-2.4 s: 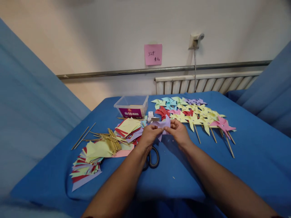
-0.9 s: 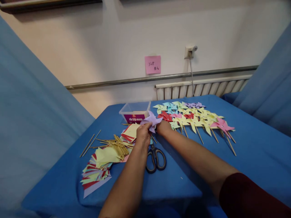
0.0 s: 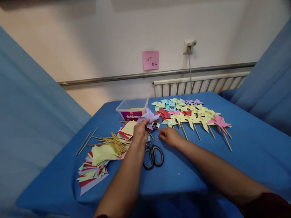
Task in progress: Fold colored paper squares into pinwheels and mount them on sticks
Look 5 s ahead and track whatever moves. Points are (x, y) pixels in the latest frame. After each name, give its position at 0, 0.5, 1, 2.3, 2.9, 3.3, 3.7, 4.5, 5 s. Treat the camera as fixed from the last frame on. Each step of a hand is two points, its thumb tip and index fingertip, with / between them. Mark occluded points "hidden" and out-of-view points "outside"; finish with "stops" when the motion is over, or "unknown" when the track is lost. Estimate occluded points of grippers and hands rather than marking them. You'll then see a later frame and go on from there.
small metal thumbtack: hidden (160, 138) (160, 138) (160, 138) (160, 138) (160, 138) (160, 138) (162, 132) (163, 128)
right hand: (161, 136)/(160, 136) (165, 135)/(163, 135) (163, 137)/(162, 138) (161, 133)/(162, 134) (161, 133)/(160, 134) (161, 136)/(159, 137) (162, 136)/(161, 136) (162, 136)/(163, 139) (165, 130)/(162, 129)

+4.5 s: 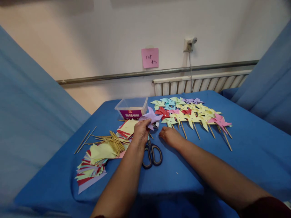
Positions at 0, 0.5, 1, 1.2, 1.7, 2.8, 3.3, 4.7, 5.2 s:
purple paper pinwheel: (151, 117) (150, 117) (158, 119) (160, 119) (161, 120) (162, 119) (162, 118) (164, 120) (164, 119)
small metal thumbtack: (161, 131) (162, 127) (165, 123) (164, 124) (164, 124) (163, 124) hidden hidden hidden
left hand: (152, 120)/(150, 120) (152, 119)/(150, 120) (157, 122)/(156, 125) (160, 123)/(159, 127) (163, 124)/(161, 127) (163, 124)/(161, 127) (163, 125)/(163, 121) (166, 123)/(163, 126) (164, 124)/(160, 121)
right hand: (161, 135)/(162, 138) (164, 129)/(161, 128) (165, 123)/(166, 123) (165, 124)/(163, 125) (166, 124)/(164, 124) (166, 124)/(165, 125) (165, 123)/(165, 124) (165, 122)/(165, 123) (167, 121)/(167, 121)

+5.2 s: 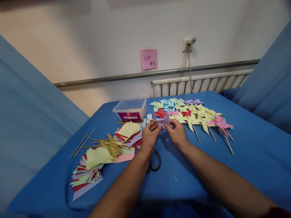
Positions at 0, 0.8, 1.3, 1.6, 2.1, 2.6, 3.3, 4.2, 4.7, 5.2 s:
purple paper pinwheel: (163, 122) (155, 119) (147, 121) (133, 116) (136, 117) (137, 117) (152, 123) (152, 123) (151, 123) (155, 125)
thin wooden stick: hidden hidden (145, 140) (145, 140) (151, 136) (156, 133) (170, 128) (162, 143) (162, 142) (166, 138)
left hand: (162, 127)/(158, 124) (157, 124)/(156, 124) (148, 120)/(147, 120) (133, 117)/(133, 118) (137, 117)/(136, 117) (138, 118)/(137, 119) (154, 123)/(152, 124) (153, 123)/(152, 123) (151, 122)/(149, 122) (158, 125)/(156, 125)
right hand: (165, 124)/(165, 124) (157, 131)/(155, 125) (158, 136)/(153, 128) (160, 133)/(157, 131) (149, 138)/(147, 135) (156, 135)/(154, 129) (172, 123)/(169, 117) (164, 145)/(163, 144) (166, 142)/(164, 141) (161, 129)/(162, 132)

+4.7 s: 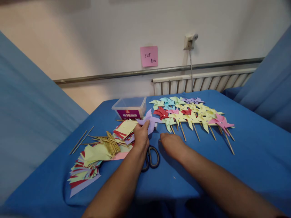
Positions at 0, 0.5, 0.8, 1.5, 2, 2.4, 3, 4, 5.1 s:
purple paper pinwheel: (150, 121) (154, 123) (156, 123) (156, 121) (156, 121) (156, 121) stops
thin wooden stick: (160, 140) (163, 136) (163, 136) (164, 135) (163, 136) (162, 136) (163, 136) (160, 129) (160, 129)
left hand: (150, 120)/(148, 120) (157, 123)/(155, 123) (160, 123)/(157, 124) (161, 125)/(157, 123) (160, 124)/(156, 123) (160, 125)/(156, 124) stops
right hand: (165, 140)/(162, 140) (160, 127)/(160, 130) (160, 127)/(161, 130) (159, 129)/(162, 130) (158, 129)/(161, 130) (158, 130)/(161, 130) (158, 130)/(162, 130) (159, 131)/(162, 131) (163, 127)/(161, 127)

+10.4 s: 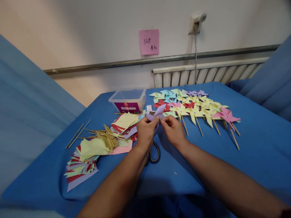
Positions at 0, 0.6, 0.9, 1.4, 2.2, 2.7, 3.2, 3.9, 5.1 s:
purple paper pinwheel: (156, 115) (158, 115) (158, 115) (158, 115) (158, 114) (159, 113) (159, 113) (159, 113) (162, 119)
thin wooden stick: hidden hidden hidden hidden hidden (162, 119) (162, 119) (163, 119) (166, 136)
left hand: (160, 117)/(157, 121) (162, 117)/(160, 118) (162, 117)/(159, 119) (162, 118)/(159, 118) (161, 117)/(158, 116) (163, 117)/(160, 115) (162, 116)/(159, 115) (163, 117)/(159, 114) (164, 120)/(159, 118)

